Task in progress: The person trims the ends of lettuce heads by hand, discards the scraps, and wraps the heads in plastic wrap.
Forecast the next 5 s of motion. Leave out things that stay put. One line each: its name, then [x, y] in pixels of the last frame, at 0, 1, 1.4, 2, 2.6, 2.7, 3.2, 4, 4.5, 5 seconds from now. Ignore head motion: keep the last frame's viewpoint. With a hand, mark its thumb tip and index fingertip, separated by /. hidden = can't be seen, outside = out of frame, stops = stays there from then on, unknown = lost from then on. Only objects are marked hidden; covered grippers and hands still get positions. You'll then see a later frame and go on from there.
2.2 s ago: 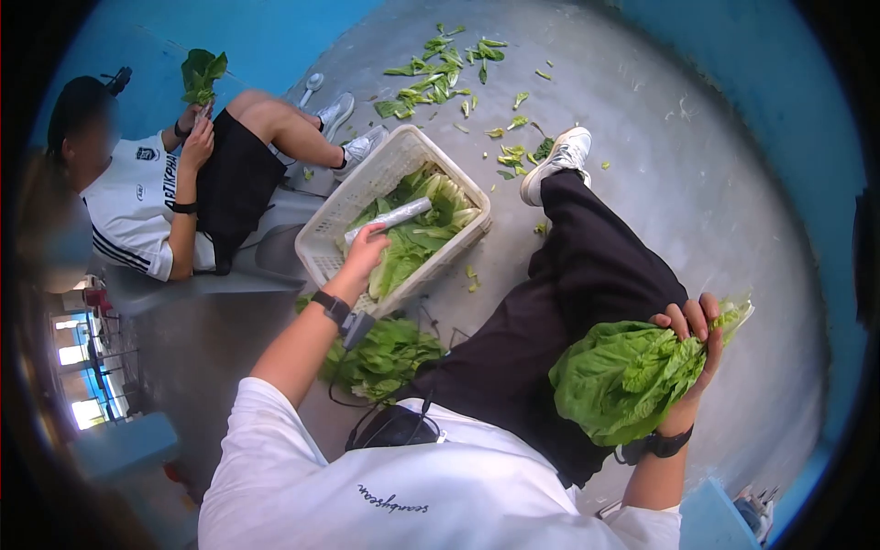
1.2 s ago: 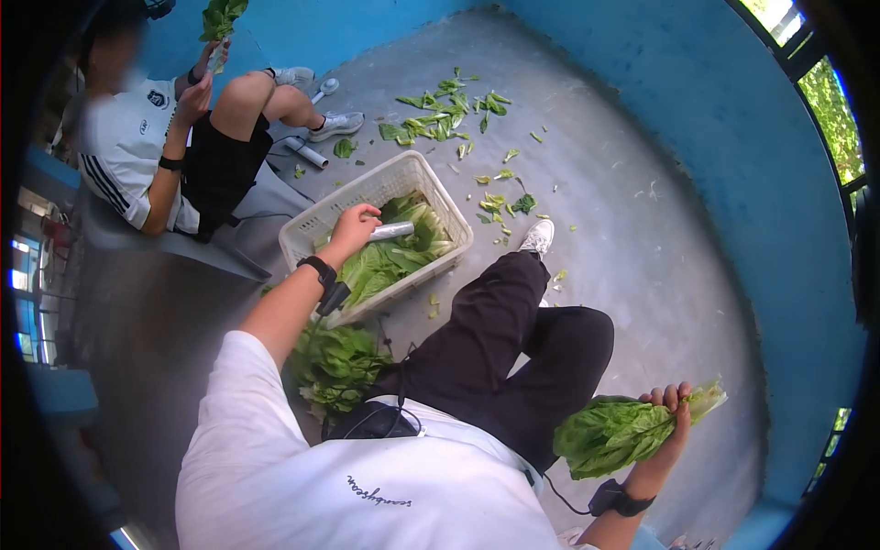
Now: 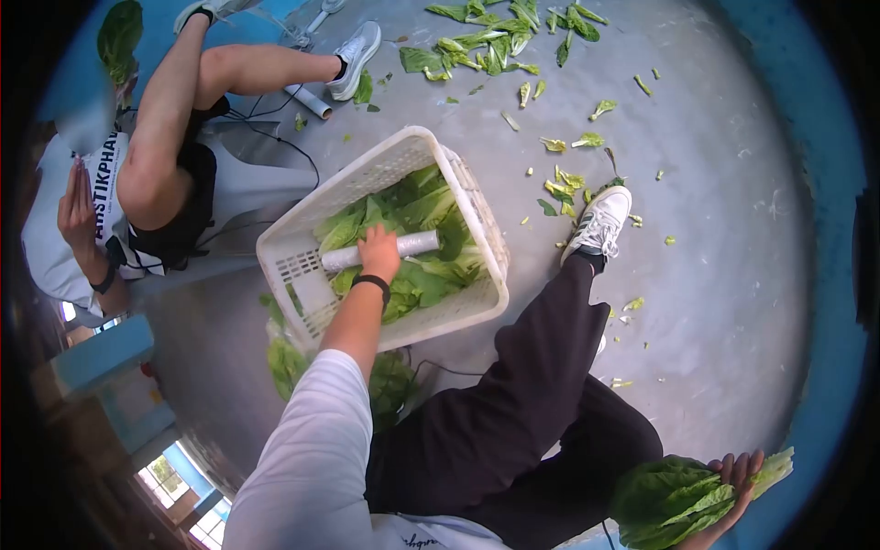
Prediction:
green lettuce head: [694, 495] outside outside outside outside outside outside outside outside outside
roll of plastic wrap: [381, 250] [427, 437] outside outside outside outside outside outside outside outside
left hand: [391, 253]/[391, 233] [445, 458]/[465, 406] outside outside outside outside outside outside outside outside
right hand: [755, 478]/[757, 454] outside outside outside outside outside outside outside outside outside

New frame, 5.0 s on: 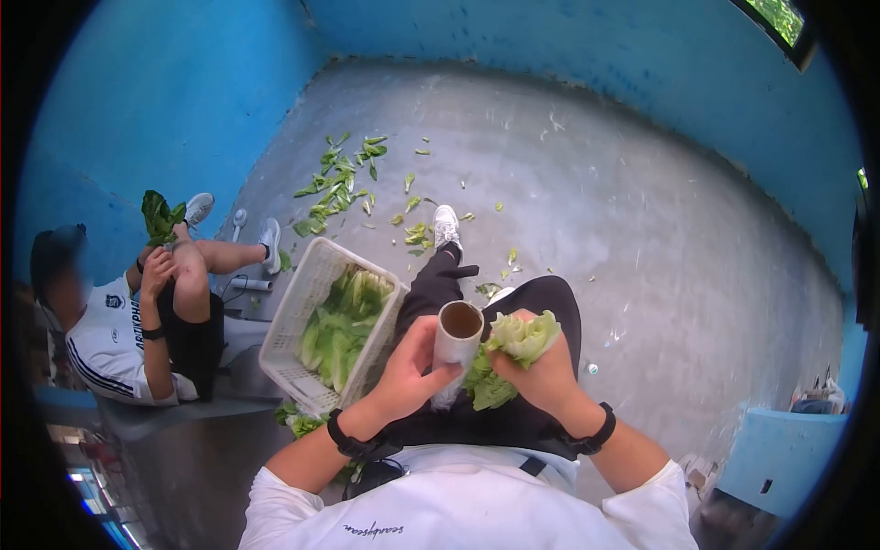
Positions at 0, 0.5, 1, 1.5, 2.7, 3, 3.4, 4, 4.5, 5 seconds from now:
green lettuce head: [513, 353] [495, 355] [494, 355] [491, 358] [498, 353] [482, 362] [494, 363] [500, 364] [483, 369] [496, 357]
roll of plastic wrap: [454, 352] [447, 351] [438, 354] [442, 355] [433, 352] [437, 353] [435, 359] [415, 363] [421, 339] [405, 337]
clear sheet of plastic wrap: hidden hidden hidden hidden hidden hidden hidden [454, 354] [457, 318] [431, 308]
left hand: [460, 369]/[456, 327] [455, 366]/[445, 320] [437, 360]/[440, 315] [446, 362]/[444, 323] [450, 366]/[430, 312] [460, 373]/[439, 315] [450, 373]/[437, 321] [428, 352]/[428, 316] [438, 343]/[418, 308] [404, 314]/[395, 287]
right hand: [492, 354]/[498, 340] [476, 358]/[484, 339] [467, 356]/[476, 340] [472, 361]/[478, 344] [473, 359]/[483, 340] [460, 369]/[470, 346] [475, 367]/[481, 348] [480, 375]/[486, 356] [466, 376]/[472, 358] [478, 360]/[484, 341]

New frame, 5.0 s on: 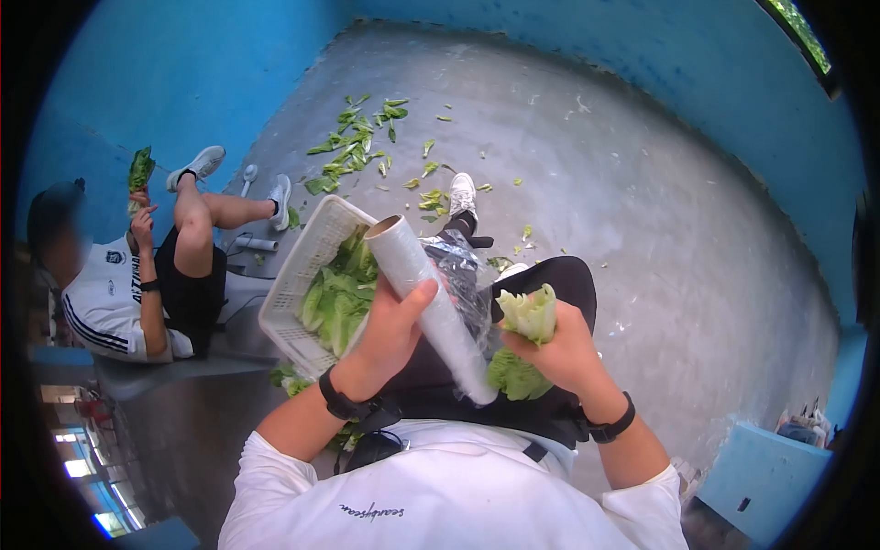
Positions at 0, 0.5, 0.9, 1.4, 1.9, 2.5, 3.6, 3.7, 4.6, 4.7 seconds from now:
green lettuce head: [523, 337] [540, 351] [538, 343] [578, 337] [611, 314] [572, 326] [598, 327] [599, 328] [528, 340] [521, 339]
roll of plastic wrap: [430, 308] [422, 289] [418, 284] [413, 320] [427, 334] [446, 343] [428, 331] [426, 334] [436, 350] [437, 342]
clear sheet of plastic wrap: [461, 279] [445, 272] [436, 264] [483, 316] [485, 331] [510, 328] [508, 339] [504, 345] [473, 361] [470, 357]
left hand: [433, 283]/[422, 252] [369, 249]/[374, 234] [363, 250]/[369, 236] [361, 262]/[375, 248] [445, 349]/[445, 295] [462, 368]/[468, 319] [424, 325]/[457, 307] [423, 337]/[457, 308] [452, 362]/[470, 311] [455, 353]/[467, 303]
right hand: [504, 339]/[512, 319] [520, 364]/[522, 343] [509, 351]/[514, 333] [567, 317]/[573, 308] [598, 300]/[595, 276] [549, 324]/[553, 302] [579, 327]/[588, 300] [577, 334]/[586, 308] [503, 345]/[503, 316] [500, 345]/[500, 317]

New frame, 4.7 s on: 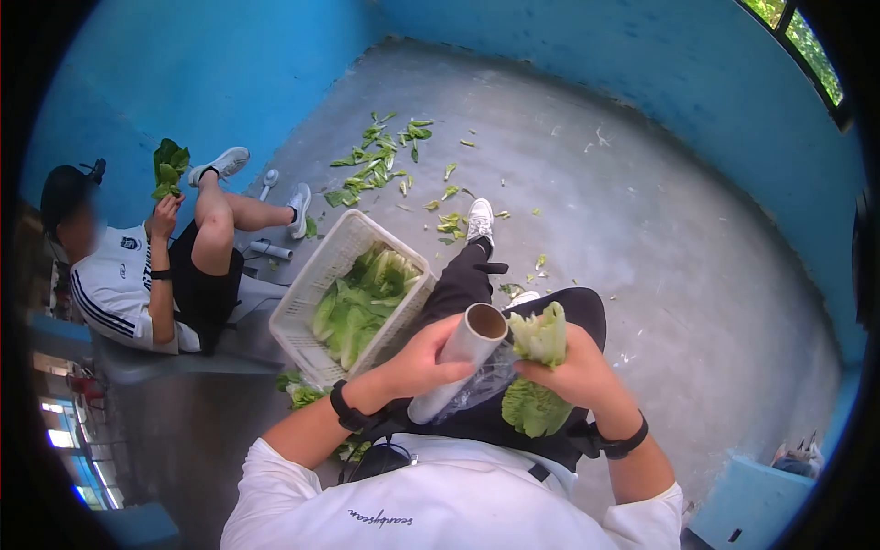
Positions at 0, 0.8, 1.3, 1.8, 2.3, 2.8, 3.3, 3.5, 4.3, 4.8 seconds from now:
green lettuce head: [538, 364] [517, 413] [586, 356] [525, 361] [526, 395] [534, 411] [571, 391] [595, 376] [530, 367] [499, 374]
roll of plastic wrap: [458, 363] [444, 353] [445, 362] [460, 358] [450, 370] [451, 368] [401, 319] [400, 329] [425, 348] [418, 351]
clear sheet of plastic wrap: [488, 378] [469, 391] [497, 368] [488, 373] [488, 372] [488, 390] [476, 353] [483, 353] [464, 380] [468, 358]
left hand: [475, 374]/[488, 328] [477, 332]/[473, 305] [472, 347]/[481, 320] [481, 355]/[488, 319] [490, 353]/[487, 327] [501, 350]/[496, 325] [414, 258]/[419, 251] [408, 265]/[416, 261] [461, 328]/[467, 302] [432, 274]/[443, 279]
right hand: [517, 369]/[519, 343] [514, 438]/[506, 415] [574, 338]/[580, 322] [507, 354]/[518, 338] [504, 416]/[507, 397] [513, 433]/[512, 416] [557, 392]/[565, 383] [592, 367]/[597, 354] [511, 379]/[510, 361] [486, 386]/[485, 366]

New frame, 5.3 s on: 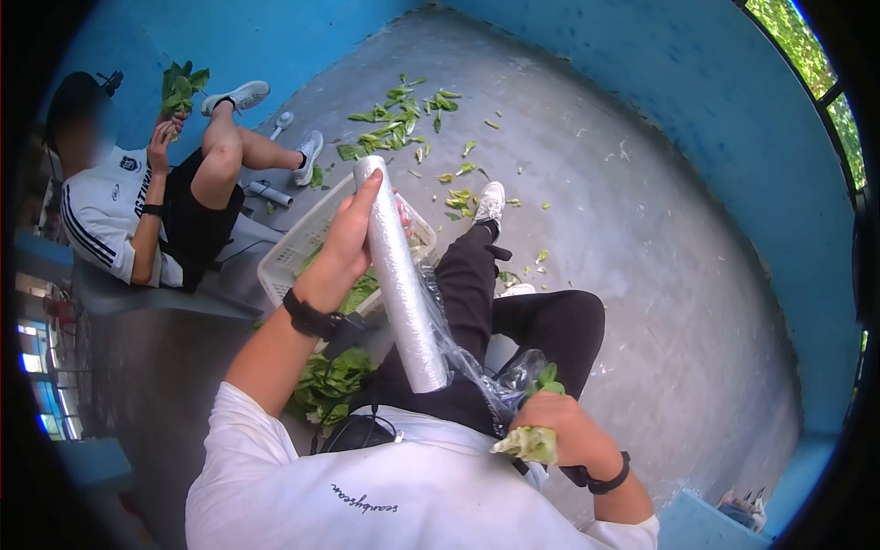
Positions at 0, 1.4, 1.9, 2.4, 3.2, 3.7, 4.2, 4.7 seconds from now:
green lettuce head: [533, 429] [503, 396] [534, 424] [564, 405] [562, 358] [600, 390] [622, 405] [604, 394]
roll of plastic wrap: [400, 275] [382, 274] [339, 242] [291, 246] [344, 294] stops
clear sheet of plastic wrap: [481, 371] [451, 346] [460, 367] [510, 383] [534, 311] [579, 345] [579, 373] [582, 346]
left hand: [375, 170]/[395, 191] [330, 159]/[362, 176] [281, 163]/[302, 175] [291, 205]/[276, 205] [500, 358]/[535, 306] [509, 374]/[522, 378] [486, 392]/[492, 400] [549, 377]/[560, 354]
right hand: [516, 452]/[516, 432] [489, 406]/[486, 387] [528, 439]/[523, 424] [547, 416]/[551, 400] [576, 331]/[572, 314] [640, 357]/[637, 341] [661, 377]/[659, 364] [618, 366]/[616, 351]

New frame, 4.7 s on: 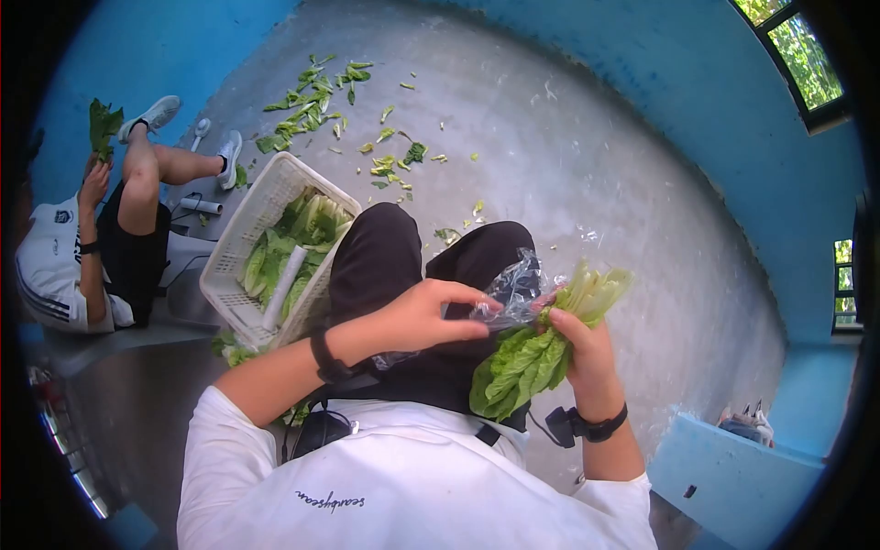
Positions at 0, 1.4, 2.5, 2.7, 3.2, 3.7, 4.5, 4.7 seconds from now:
green lettuce head: [543, 346] [536, 374] [565, 341] [556, 352] [571, 329] [546, 336] [542, 328] [550, 331]
clear sheet of plastic wrap: [509, 296] [483, 309] [456, 334] [466, 359] [492, 310] [496, 296] [492, 305] [493, 306]
left hand: [478, 336]/[490, 308] [456, 275]/[473, 283] [468, 331]/[493, 319] [481, 344]/[511, 342] [479, 291]/[481, 295] [480, 297]/[476, 295] [477, 312]/[479, 303] [474, 311]/[474, 300]
right hand: [553, 313]/[549, 295] [521, 381]/[514, 357] [552, 346]/[532, 317] [542, 362]/[519, 335] [557, 311]/[555, 300] [534, 326]/[536, 312] [531, 315]/[532, 307] [538, 317]/[540, 310]

